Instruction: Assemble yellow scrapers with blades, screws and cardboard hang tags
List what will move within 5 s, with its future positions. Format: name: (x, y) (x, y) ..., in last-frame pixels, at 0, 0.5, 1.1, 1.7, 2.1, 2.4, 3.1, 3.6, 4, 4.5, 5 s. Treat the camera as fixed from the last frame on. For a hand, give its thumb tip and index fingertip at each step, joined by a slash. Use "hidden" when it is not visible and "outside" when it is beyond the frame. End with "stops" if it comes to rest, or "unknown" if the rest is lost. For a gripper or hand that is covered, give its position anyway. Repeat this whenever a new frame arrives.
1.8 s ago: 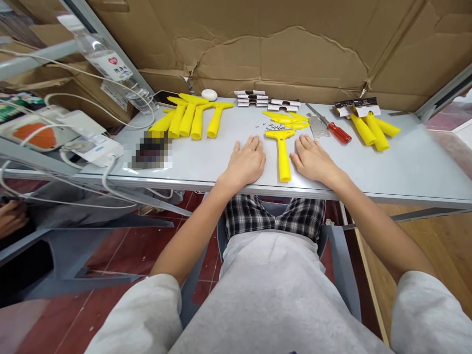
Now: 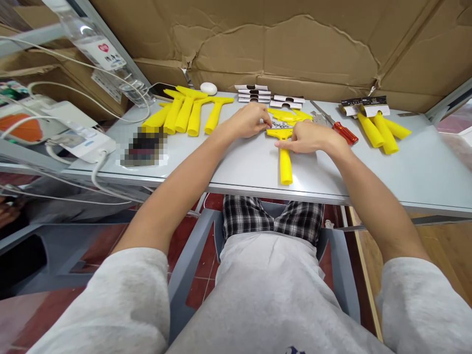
yellow scraper handle: (284, 156) (287, 157) (294, 152) (295, 150) (300, 141) (298, 145) (285, 153) stops
metal scraper blade: hidden hidden (279, 127) (277, 121) (280, 109) (278, 120) (284, 124) (290, 125) (283, 124) (291, 128) (291, 129)
left hand: (265, 126)/(271, 128) (266, 128)/(272, 130) (270, 119)/(274, 119) (275, 122)/(276, 122) (272, 84)/(265, 93) (276, 105)/(276, 108) (282, 120)/(288, 116) (299, 116)/(294, 125) (281, 131)/(289, 123) (285, 145)/(294, 135) (286, 145)/(295, 135)
right hand: (273, 145)/(302, 152) (272, 150)/(296, 153) (283, 146)/(298, 152) (283, 140)/(297, 150) (280, 125)/(284, 132) (278, 136)/(286, 138) (283, 128)/(290, 129) (286, 119)/(289, 121) (290, 129)/(297, 128) (290, 129)/(294, 130) (289, 132)/(295, 132)

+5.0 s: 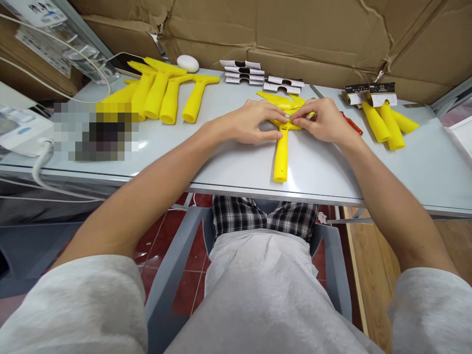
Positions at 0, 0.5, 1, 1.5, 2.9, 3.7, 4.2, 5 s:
yellow scraper handle: (282, 150) (281, 151) (281, 150) (282, 148) (282, 148) (282, 148) (281, 155) (240, 151)
metal scraper blade: (288, 118) (290, 117) (289, 117) (283, 115) (283, 115) (283, 115) (283, 124) (270, 121)
left hand: (282, 137)/(292, 126) (282, 138)/(292, 124) (283, 137)/(291, 122) (264, 96)/(264, 86) (253, 112)/(255, 98) (251, 143)/(248, 131) (291, 148)/(290, 134) (258, 133)/(267, 120)
right hand: (285, 123)/(292, 122) (294, 121)/(295, 123) (295, 117)/(297, 121) unknown

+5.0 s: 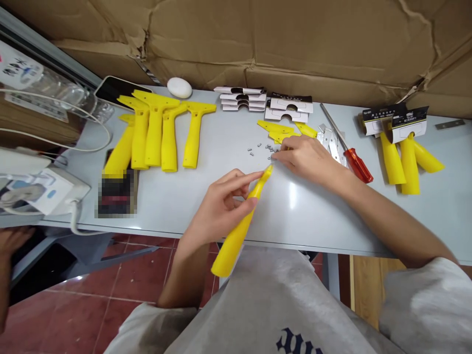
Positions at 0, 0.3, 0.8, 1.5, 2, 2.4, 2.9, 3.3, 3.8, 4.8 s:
yellow scraper handle: (242, 222) (232, 208) (257, 196) (257, 202) (257, 204) (257, 202) (252, 181) stops
metal scraper blade: (272, 164) (266, 166) (288, 160) (284, 160) (284, 160) (283, 157) (273, 140) stops
red-handled screwdriver: (347, 150) (347, 150) (347, 150) (347, 150) (347, 150) (347, 150) (349, 150) (354, 146) (376, 145) (351, 154)
left hand: (259, 198)/(269, 178) (252, 186)/(256, 171) (272, 181)/(276, 168) (274, 186)/(276, 176) (275, 187)/(276, 175) (274, 183)/(277, 169) (261, 165)/(262, 147) stops

